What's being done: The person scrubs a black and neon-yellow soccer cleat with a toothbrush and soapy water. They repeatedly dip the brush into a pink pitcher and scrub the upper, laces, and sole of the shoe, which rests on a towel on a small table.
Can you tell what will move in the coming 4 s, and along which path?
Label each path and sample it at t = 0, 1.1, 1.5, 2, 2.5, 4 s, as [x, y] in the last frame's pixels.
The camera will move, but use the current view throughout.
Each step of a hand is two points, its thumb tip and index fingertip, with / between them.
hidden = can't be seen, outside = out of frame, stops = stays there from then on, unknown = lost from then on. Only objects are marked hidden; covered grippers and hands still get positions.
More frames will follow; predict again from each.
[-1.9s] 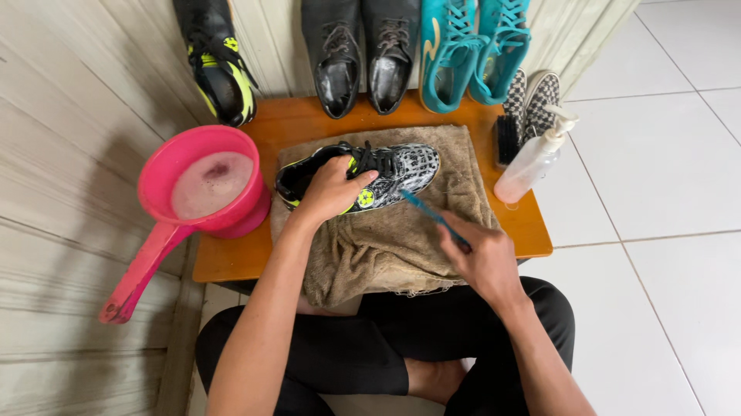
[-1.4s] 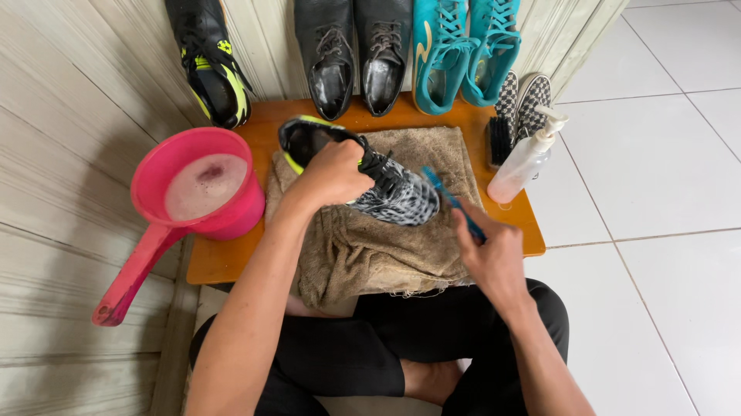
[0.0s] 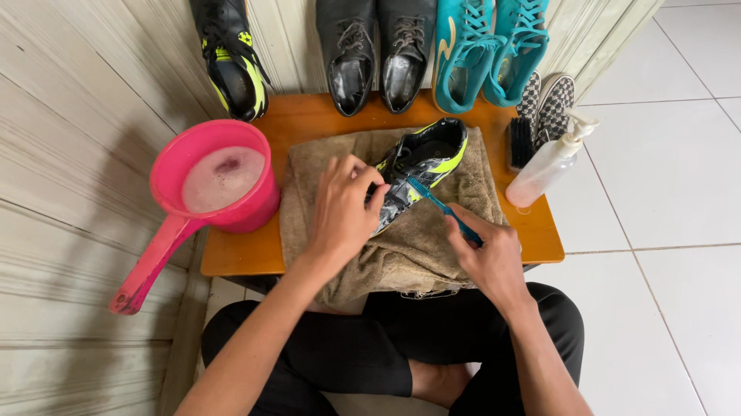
black and neon-yellow soccer cleat: [408, 173] [388, 165] [387, 162] [386, 158] [383, 152] [373, 168]
blue toothbrush: [445, 209] [422, 194] [418, 189] [409, 190] [405, 196] [416, 177]
left hand: [386, 188]/[379, 191] [368, 216]/[330, 173] [369, 212]/[338, 180] [361, 204]/[331, 178] [349, 190]/[324, 171] [342, 200]/[310, 173]
right hand: [452, 221]/[447, 210] [424, 208]/[422, 197] [419, 205]/[418, 195] [405, 206]/[406, 191] [410, 208]/[407, 196] [417, 192]/[418, 184]

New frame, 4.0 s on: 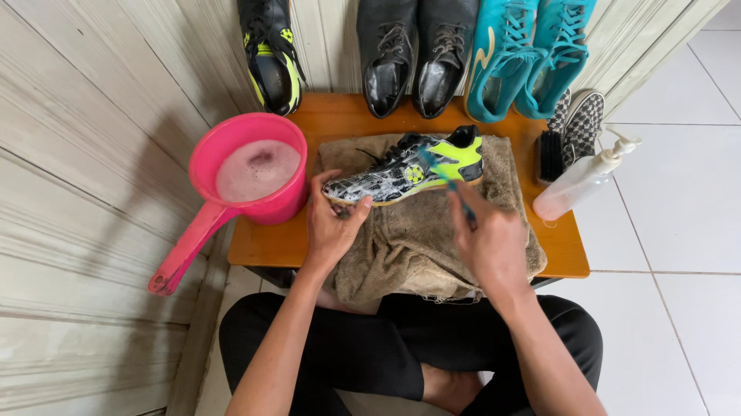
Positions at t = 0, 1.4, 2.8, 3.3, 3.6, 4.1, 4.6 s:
black and neon-yellow soccer cleat: [404, 171] [401, 164] [403, 162] [401, 161] [402, 159] [400, 153] [399, 151]
blue toothbrush: [449, 183] [455, 185] [488, 173] [447, 184] [436, 190] [440, 187] [468, 180]
left hand: [371, 200]/[341, 171] [362, 192]/[339, 178] [363, 191]/[342, 175] [360, 184]/[336, 173] [359, 182]/[338, 173] [361, 170]/[326, 169] [361, 167]/[329, 168]
right hand: [450, 197]/[450, 189] [450, 203]/[453, 190] [489, 189]/[491, 176] [446, 203]/[446, 190] [436, 210]/[436, 196] [442, 207]/[442, 194] [468, 198]/[468, 187]

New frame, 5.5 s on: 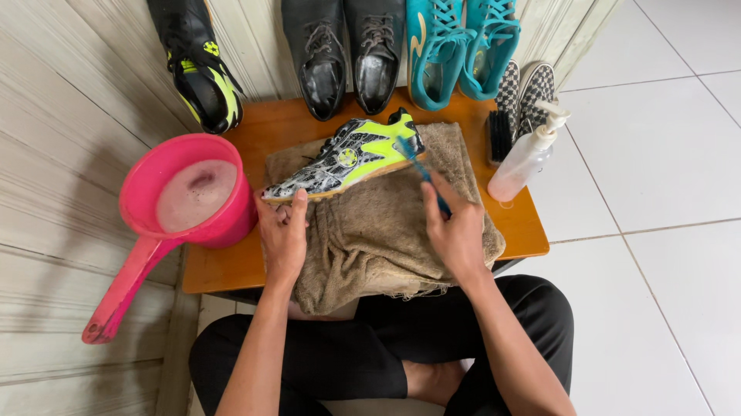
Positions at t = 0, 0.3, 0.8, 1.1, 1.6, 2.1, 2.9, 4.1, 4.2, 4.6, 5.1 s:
black and neon-yellow soccer cleat: [344, 159] [333, 164] [335, 161] [335, 163] [340, 174] [341, 176] [342, 179] [344, 171] [343, 171] [345, 172] [340, 162]
blue toothbrush: [424, 174] [421, 178] [415, 185] [432, 174] [435, 167] [437, 163] [440, 160] [435, 164] [428, 172] [399, 174] [409, 174]
left hand: [302, 189]/[281, 185] [285, 192]/[261, 184] [289, 192]/[264, 187] [292, 195]/[269, 187] [296, 209]/[272, 192] [299, 212]/[272, 194] [301, 214]/[274, 193] [298, 208]/[276, 191] [298, 208]/[276, 192] [300, 207]/[278, 190] [295, 195]/[272, 188]
right hand: [427, 190]/[427, 177] [425, 195]/[425, 183] [419, 203]/[422, 194] [432, 189]/[433, 178] [438, 181]/[438, 171] [439, 178]/[437, 167] [439, 172]/[435, 159] [432, 180]/[433, 167] [423, 187]/[423, 174] [397, 192]/[395, 180] [405, 193]/[407, 177]

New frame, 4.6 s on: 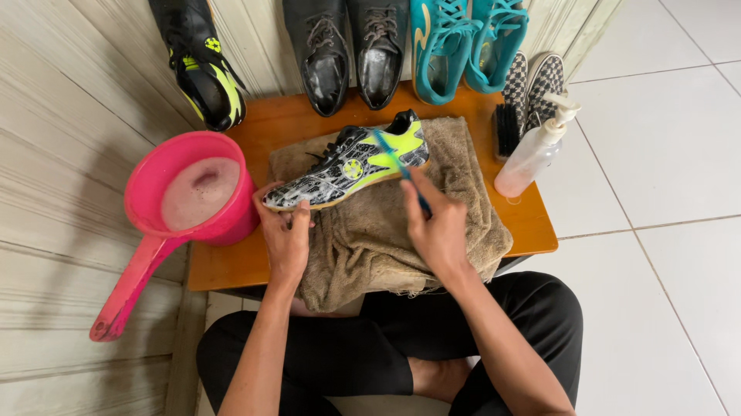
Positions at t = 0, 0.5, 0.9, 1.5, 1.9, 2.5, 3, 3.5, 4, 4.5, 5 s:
black and neon-yellow soccer cleat: [347, 166] [343, 157] [342, 166] [339, 162] [342, 160] [355, 154] [341, 154] stops
blue toothbrush: [402, 169] [412, 169] [412, 169] [222, 161] [233, 149] [209, 148] [430, 162] [411, 159] [425, 166] [388, 189] [410, 184]
left hand: [302, 203]/[281, 186] [298, 191]/[274, 183] [291, 197]/[278, 185] [282, 195]/[272, 181] [289, 192]/[279, 178] [289, 191]/[283, 178] [282, 183]/[271, 181] [280, 188]/[262, 183] [279, 185]/[273, 183] stops
right hand: [400, 187]/[398, 174] [409, 188]/[410, 172] [419, 185]/[409, 182] [215, 165]/[227, 157] [225, 166]/[233, 159] [219, 154]/[228, 156] [431, 180]/[427, 170] [411, 179]/[413, 163] [427, 186]/[426, 172] [392, 210]/[391, 194] [415, 203]/[414, 187]

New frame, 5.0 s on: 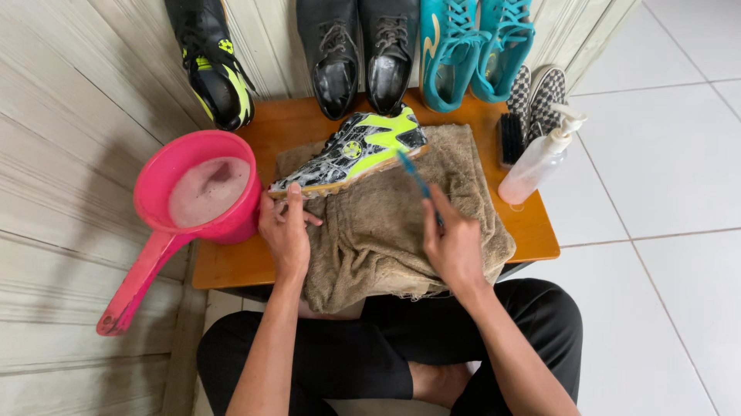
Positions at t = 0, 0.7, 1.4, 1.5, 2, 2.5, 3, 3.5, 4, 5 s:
black and neon-yellow soccer cleat: [348, 154] [353, 158] [356, 160] [355, 162] [357, 167] stops
blue toothbrush: [421, 186] [447, 166] [439, 168] [438, 170] [449, 168] [454, 162] [453, 169] [433, 179] [415, 181] [392, 186]
left hand: [294, 185]/[287, 187] [297, 194]/[293, 187] [300, 199]/[290, 181] [305, 195]/[291, 174] [304, 209]/[290, 184] [309, 204]/[288, 184] [311, 203]/[286, 182] [309, 196]/[286, 183] [312, 201]/[294, 184] [317, 200]/[291, 179]
right hand: [427, 205]/[425, 189] [448, 182]/[449, 168] [440, 190]/[438, 177] [440, 191]/[439, 177] [451, 186]/[449, 170] [454, 177]/[452, 165] [456, 184]/[455, 171] [436, 200]/[435, 184] [417, 201]/[416, 182] [400, 204]/[396, 188]

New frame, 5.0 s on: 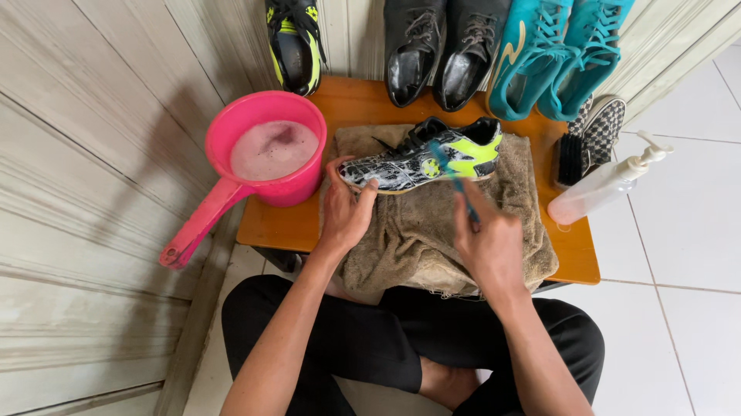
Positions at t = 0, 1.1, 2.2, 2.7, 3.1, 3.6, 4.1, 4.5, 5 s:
blue toothbrush: [455, 180] [437, 188] [433, 189] [437, 193] [445, 185] [446, 190] [440, 199] [447, 190] [438, 190]
right hand: [460, 199]/[457, 183] [444, 206]/[435, 188] [439, 210]/[433, 192] [442, 211]/[435, 190] [448, 206]/[442, 188] [450, 210]/[445, 190] [445, 221]/[438, 201] [451, 212]/[447, 191] [441, 208]/[436, 189]

